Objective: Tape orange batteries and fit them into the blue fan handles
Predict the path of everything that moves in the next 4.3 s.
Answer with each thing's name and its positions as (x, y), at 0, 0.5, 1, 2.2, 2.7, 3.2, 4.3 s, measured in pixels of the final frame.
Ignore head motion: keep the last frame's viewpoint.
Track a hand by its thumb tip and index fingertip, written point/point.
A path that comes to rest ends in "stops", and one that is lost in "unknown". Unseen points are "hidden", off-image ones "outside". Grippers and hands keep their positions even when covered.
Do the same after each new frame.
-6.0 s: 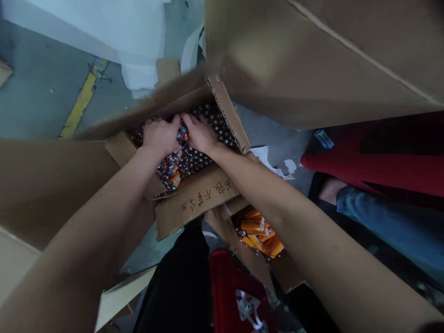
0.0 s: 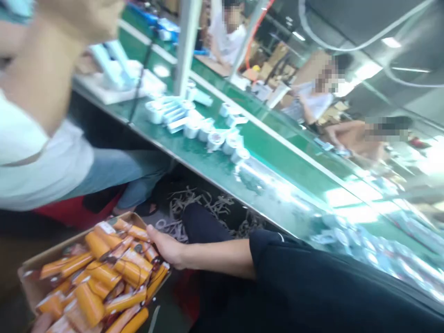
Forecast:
small cardboard box of orange batteries: (97, 277) (283, 212) (303, 198) stops
white tape roll: hidden hidden hidden hidden (186, 218) (202, 227) (251, 215)
right hand: (148, 226)/(136, 250) (348, 199)/(302, 200) (382, 217)/(363, 203) (167, 228)/(170, 224) (181, 221)/(183, 220) (200, 220)/(199, 217) unknown

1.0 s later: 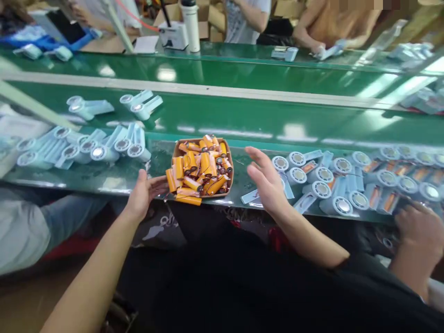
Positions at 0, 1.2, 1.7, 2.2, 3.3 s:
white tape roll: hidden hidden (170, 214) (174, 219) (115, 231)
right hand: (251, 166)/(247, 153) (165, 225)/(167, 221) (166, 219)/(169, 217) (168, 216)/(171, 212) unknown

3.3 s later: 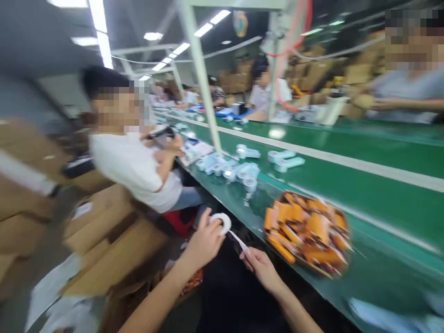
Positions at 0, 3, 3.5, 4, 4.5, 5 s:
white tape roll: (220, 224) hidden (290, 332) (307, 304) (298, 277) (307, 270)
orange battery: hidden hidden hidden outside (360, 315) (389, 295)

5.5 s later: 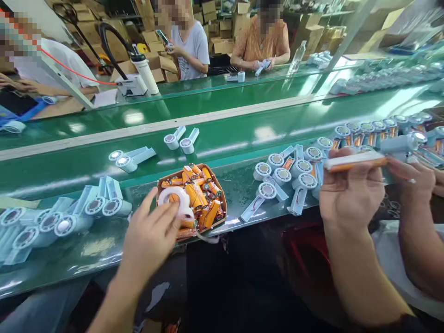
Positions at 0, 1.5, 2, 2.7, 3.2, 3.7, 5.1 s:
white tape roll: (173, 203) (174, 219) (165, 203) (166, 226) (174, 223) (193, 213) (173, 201)
orange battery: (355, 163) hidden (220, 150) stops
orange battery: hidden hidden hidden hidden (179, 184) (203, 198) (251, 135)
light blue handheld fan: (189, 141) (207, 141) (212, 147) stops
light blue handheld fan: (174, 138) (174, 138) (174, 138) (174, 138) (174, 138) (174, 138) (213, 151)
left hand: (183, 221)/(186, 211) (207, 142)/(210, 138) (155, 215)/(165, 212) (155, 244)/(166, 236) (159, 240)/(176, 230) (188, 229)/(201, 218) (206, 155)/(207, 153)
right hand: (356, 158)/(356, 157) (211, 154)/(214, 154) (185, 206)/(179, 192) (201, 195)/(188, 205) (174, 197)/(184, 197) (197, 201)/(206, 196) (247, 137)/(249, 125)

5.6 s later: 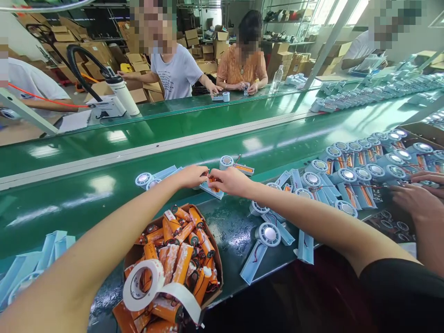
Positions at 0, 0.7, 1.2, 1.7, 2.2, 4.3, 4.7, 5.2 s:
white tape roll: (144, 285) (144, 285) (144, 285) (117, 315) outside (166, 284) stops
orange battery: (214, 182) hidden hidden (269, 170) stops
orange battery: hidden hidden hidden hidden (174, 220) (237, 165) (223, 168) (230, 176)
light blue handheld fan: (210, 188) (208, 184) (214, 176) (261, 167) stops
light blue handheld fan: (160, 182) (160, 182) (160, 182) (160, 182) (160, 182) (214, 181) (217, 179) (227, 179)
left hand: (205, 180)/(206, 181) (216, 178)/(212, 176) (168, 239)/(173, 229) outside/(129, 322) outside (205, 181)/(210, 180) (207, 181)/(212, 182) unknown
right hand: (210, 183)/(210, 180) (210, 194)/(214, 187) (215, 180)/(218, 184) outside (175, 225)/(165, 226) (235, 160)/(233, 151) (220, 169)/(218, 161) (223, 184)/(225, 183)

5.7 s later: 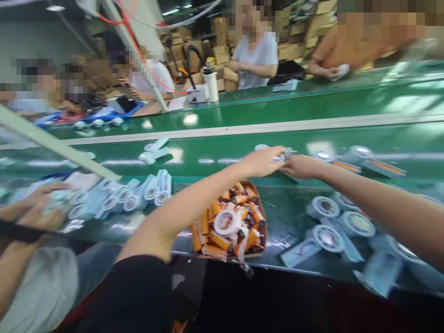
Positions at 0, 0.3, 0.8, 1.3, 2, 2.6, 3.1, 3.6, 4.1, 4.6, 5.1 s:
white tape roll: (226, 223) (227, 220) (196, 239) (207, 249) (243, 241) (237, 190) (238, 192) (238, 192) (238, 192) (238, 192) (232, 191)
orange battery: (305, 167) (315, 165) (331, 162) stops
orange battery: hidden hidden hidden (235, 213) (278, 233) outside outside (292, 160) (277, 161) (286, 165) (302, 173)
light blue handheld fan: (284, 159) (287, 158) (320, 159) stops
light blue handheld fan: (262, 148) (262, 148) (262, 148) (262, 148) (262, 148) (262, 148) (297, 147) (273, 162) (270, 161) (273, 159) (291, 167)
right hand: (279, 169)/(287, 170) (273, 170)/(277, 176) (242, 326)/(245, 319) (230, 225)/(224, 212) (268, 225)/(272, 213) outside outside (285, 162)/(283, 149) (275, 167)/(272, 160) (275, 168)/(272, 167) (250, 195)/(247, 194)

